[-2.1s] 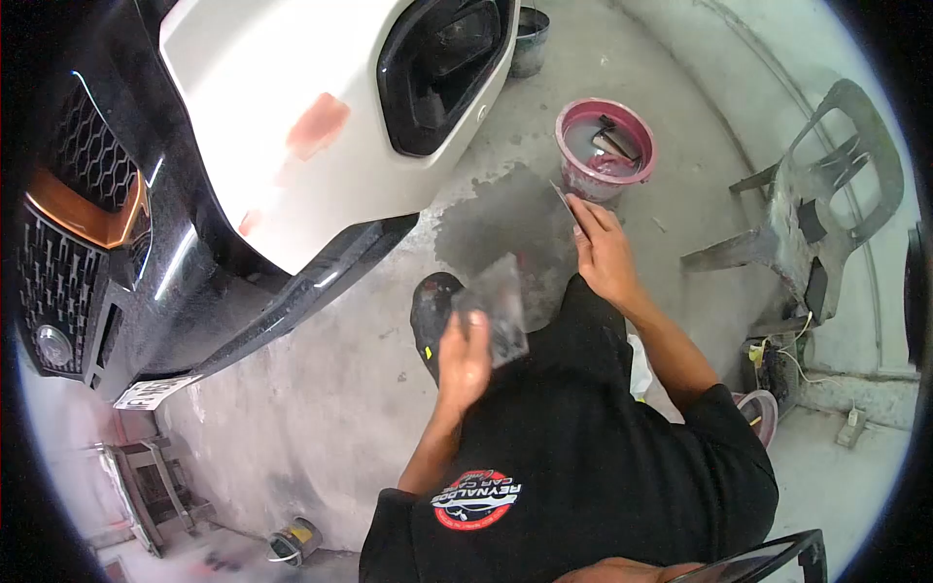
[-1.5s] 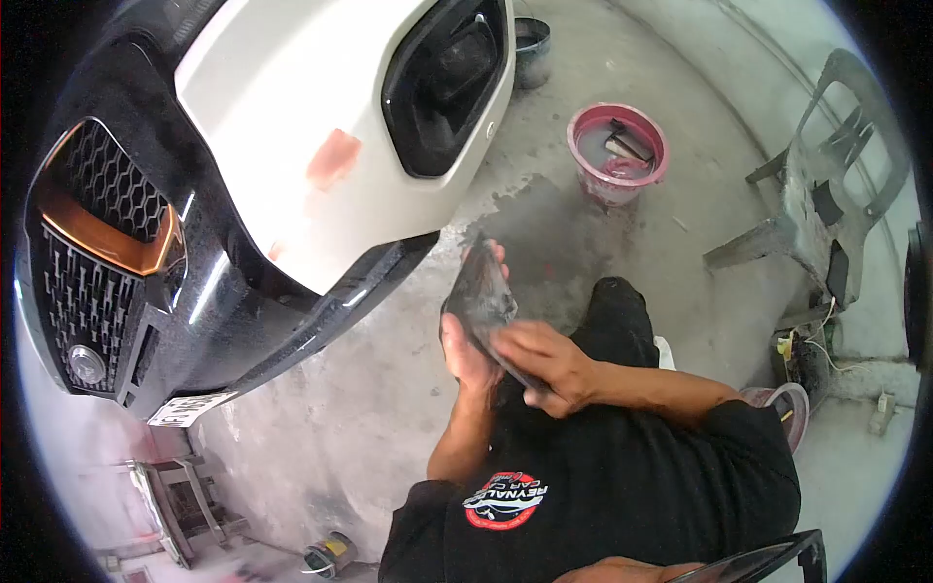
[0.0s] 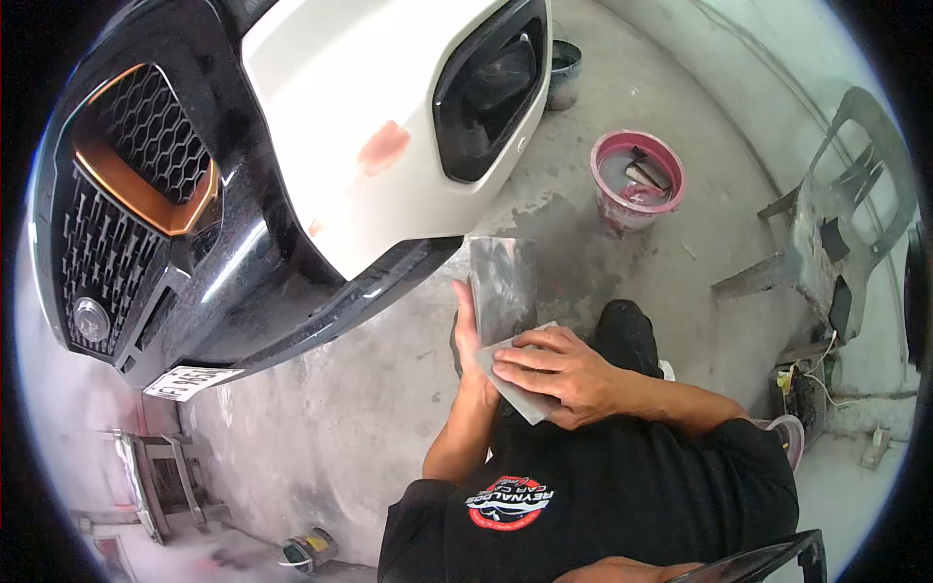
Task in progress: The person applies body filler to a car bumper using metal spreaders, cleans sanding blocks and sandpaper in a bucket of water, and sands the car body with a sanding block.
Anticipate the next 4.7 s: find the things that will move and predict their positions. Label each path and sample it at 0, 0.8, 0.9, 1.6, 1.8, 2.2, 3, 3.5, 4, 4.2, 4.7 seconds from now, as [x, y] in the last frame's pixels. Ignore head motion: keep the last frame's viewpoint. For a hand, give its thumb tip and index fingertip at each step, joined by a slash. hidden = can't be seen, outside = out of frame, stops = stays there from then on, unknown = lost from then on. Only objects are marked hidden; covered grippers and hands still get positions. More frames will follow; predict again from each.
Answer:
metal spreader: [503, 289] [511, 282] [509, 283] [523, 291] [508, 288] [542, 288] [534, 283] [522, 306] [482, 354] [480, 340] [549, 351]
metal spreader: [525, 373] [513, 335] [524, 321] [535, 321] [519, 350] [552, 273] [582, 349] [610, 291] [551, 281] [566, 294] [575, 303]
left hand: [452, 281]/[500, 262] [488, 319]/[528, 279] [509, 318]/[529, 280] [506, 296]/[521, 274] [464, 291]/[508, 267] [540, 314]/[543, 302] [530, 296]/[524, 291] [514, 301]/[534, 302] [474, 343]/[496, 348] [469, 332]/[468, 327] [533, 333]/[528, 316]
right hand: [538, 398]/[502, 368] [509, 364]/[501, 308] [515, 337]/[518, 285] [535, 340]/[526, 293] [526, 371]/[509, 326] [555, 276]/[556, 251] [571, 319]/[556, 332] [613, 312]/[617, 304] [575, 297]/[557, 276] [576, 319]/[555, 301] [577, 286]/[576, 258]

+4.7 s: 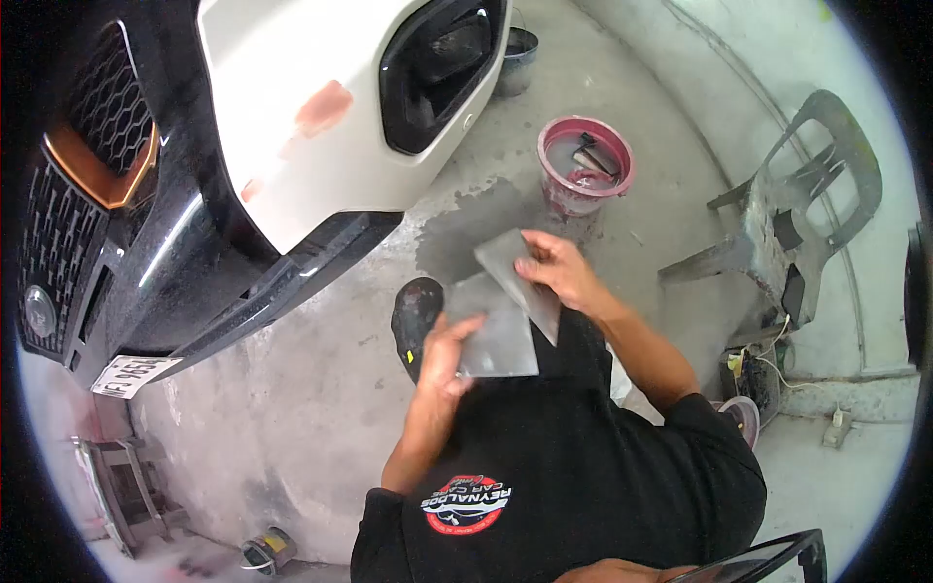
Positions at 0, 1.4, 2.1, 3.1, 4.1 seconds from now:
metal spreader: [493, 329] [477, 291] [423, 295] [478, 315] [449, 266]
metal spreader: [519, 280] [489, 251] [464, 284] [484, 244] [448, 318]
left hand: [475, 310]/[470, 293] [466, 291]/[469, 259] [384, 276]/[441, 256] [484, 307]/[473, 268] [406, 283]/[462, 251]
right hand: [520, 261]/[520, 234] [491, 261]/[485, 240] [478, 343]/[451, 295] [485, 246]/[491, 226] [449, 343]/[446, 289]

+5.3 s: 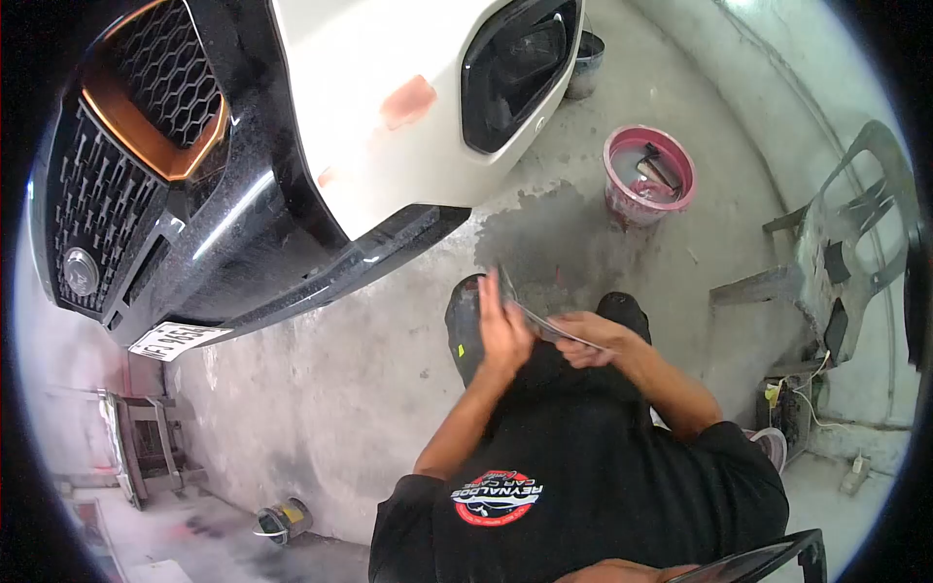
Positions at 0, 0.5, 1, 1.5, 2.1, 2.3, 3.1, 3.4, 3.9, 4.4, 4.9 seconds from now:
metal spreader: [506, 291] [501, 282] [519, 335] [493, 295] [546, 319] [500, 303] [538, 300] [454, 276] [529, 269] [568, 308] [546, 290]
metal spreader: [557, 331] [611, 263] [588, 248] [538, 346] [568, 261] [621, 318] [553, 255] [602, 321] [585, 300] [624, 266] [647, 268]
left hand: [513, 305]/[492, 277] [492, 276]/[513, 279] [511, 319]/[507, 314] [481, 290]/[483, 286] [526, 304]/[522, 292] [484, 292]/[485, 279] [523, 296]/[529, 291] [430, 279]/[427, 262] [529, 285]/[536, 273] [569, 314]/[570, 314] [522, 277]/[526, 264]
right hand: [559, 306]/[550, 324] [613, 292]/[619, 283] [593, 264]/[588, 244] [564, 367]/[545, 359] [573, 246]/[576, 245] [611, 316]/[612, 295] [558, 280]/[559, 288] [605, 307]/[610, 315] [590, 285]/[602, 256] [636, 252]/[632, 246] [639, 279]/[654, 255]

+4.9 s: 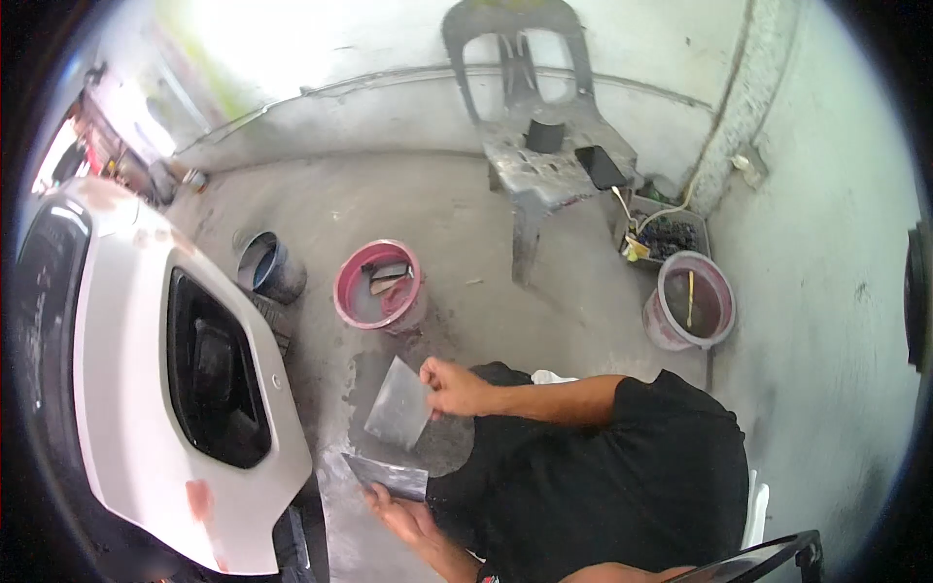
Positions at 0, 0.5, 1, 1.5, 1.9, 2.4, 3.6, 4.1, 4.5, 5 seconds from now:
metal spreader: [386, 477] [428, 393] [546, 149] [557, 129] [557, 129] [557, 129] [557, 129] [557, 129] [557, 129] hidden
metal spreader: [399, 404] [426, 385] [547, 146] [556, 127] [556, 127] [556, 127] [556, 127] [556, 127] [556, 127] hidden
black-framed eyeglasses: hidden hidden hidden hidden hidden outside [360, 550] [440, 434] [398, 310] [434, 151]
left hand: [374, 479]/[369, 466] [418, 417]/[418, 412] [417, 482]/[389, 483] [417, 491]/[416, 488] outside outside outside [361, 421]/[371, 426] [378, 228]/[379, 234] [212, 247]/[221, 272]
right hand: [423, 394]/[415, 364] [462, 387]/[464, 377] [536, 148]/[538, 153] [475, 421]/[481, 412] [492, 476]/[439, 456] outside [368, 537]/[363, 526] [450, 419]/[450, 417] [449, 341]/[449, 342] [439, 125]/[451, 129]

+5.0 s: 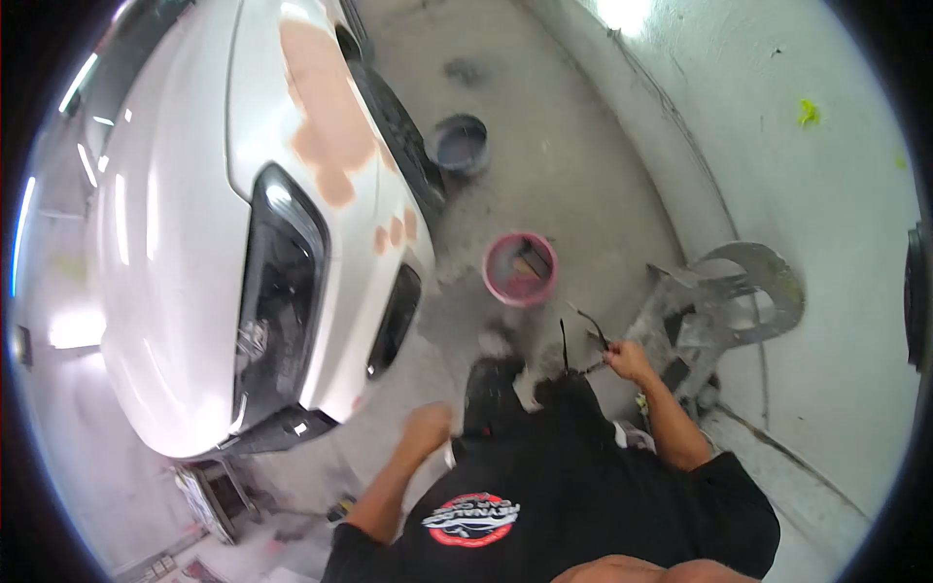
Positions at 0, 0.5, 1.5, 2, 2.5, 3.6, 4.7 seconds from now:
dark blue bucket: [461, 146] [461, 146] [461, 146] [461, 146] [457, 150] [529, 82] hidden
black-framed eyeglasses: [586, 360] [609, 253] [551, 193] [529, 173] [525, 202] [490, 169] [475, 185]
left hand: [453, 425]/[450, 423] [463, 455]/[467, 453] [545, 194]/[543, 219] [527, 185]/[535, 186] [518, 204]/[517, 212] [475, 172]/[477, 176] [551, 114]/[541, 103]
right hand: [605, 352]/[611, 351] [627, 241]/[634, 241] [530, 81]/[532, 87] [499, 129]/[490, 131] [447, 124]/[450, 118] [529, 64]/[540, 66] [463, 164]/[457, 166]

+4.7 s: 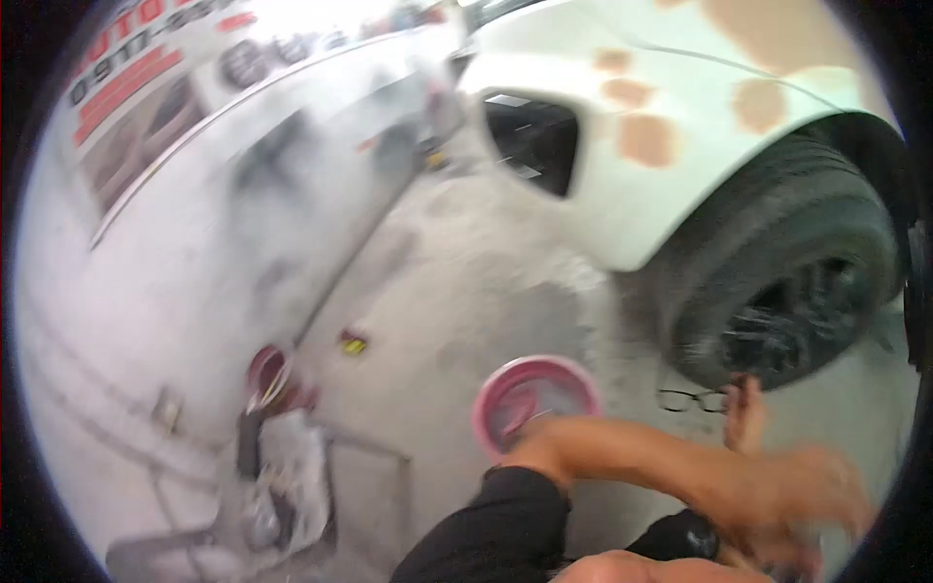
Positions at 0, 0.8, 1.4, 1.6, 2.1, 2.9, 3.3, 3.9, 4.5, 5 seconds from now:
pink bucket with sanding blocks: [536, 404] [536, 404] [536, 404] [536, 404] [536, 404] [536, 404] [536, 404] [536, 404] [536, 404] [556, 418]
black-framed eyeglasses: [695, 399] [698, 402] [706, 393] [702, 400] [705, 396] [755, 397] [777, 391] [793, 518] hidden hidden
left hand: [784, 558]/[828, 528] outside/[804, 570] [436, 507]/[433, 452] outside/[373, 566] outside [659, 448]/[676, 398] [678, 444]/[695, 398] [542, 542]/[516, 536] [465, 362]/[461, 340] [508, 409]/[496, 412]
right hand: [736, 388]/[737, 378] [738, 390]/[740, 373] [745, 381]/[745, 368] [745, 387]/[747, 376] [752, 375]/[751, 366] [794, 429]/[819, 405] [809, 443]/[843, 405] [799, 512]/[823, 527] [654, 363]/[648, 340] [610, 428]/[611, 428]

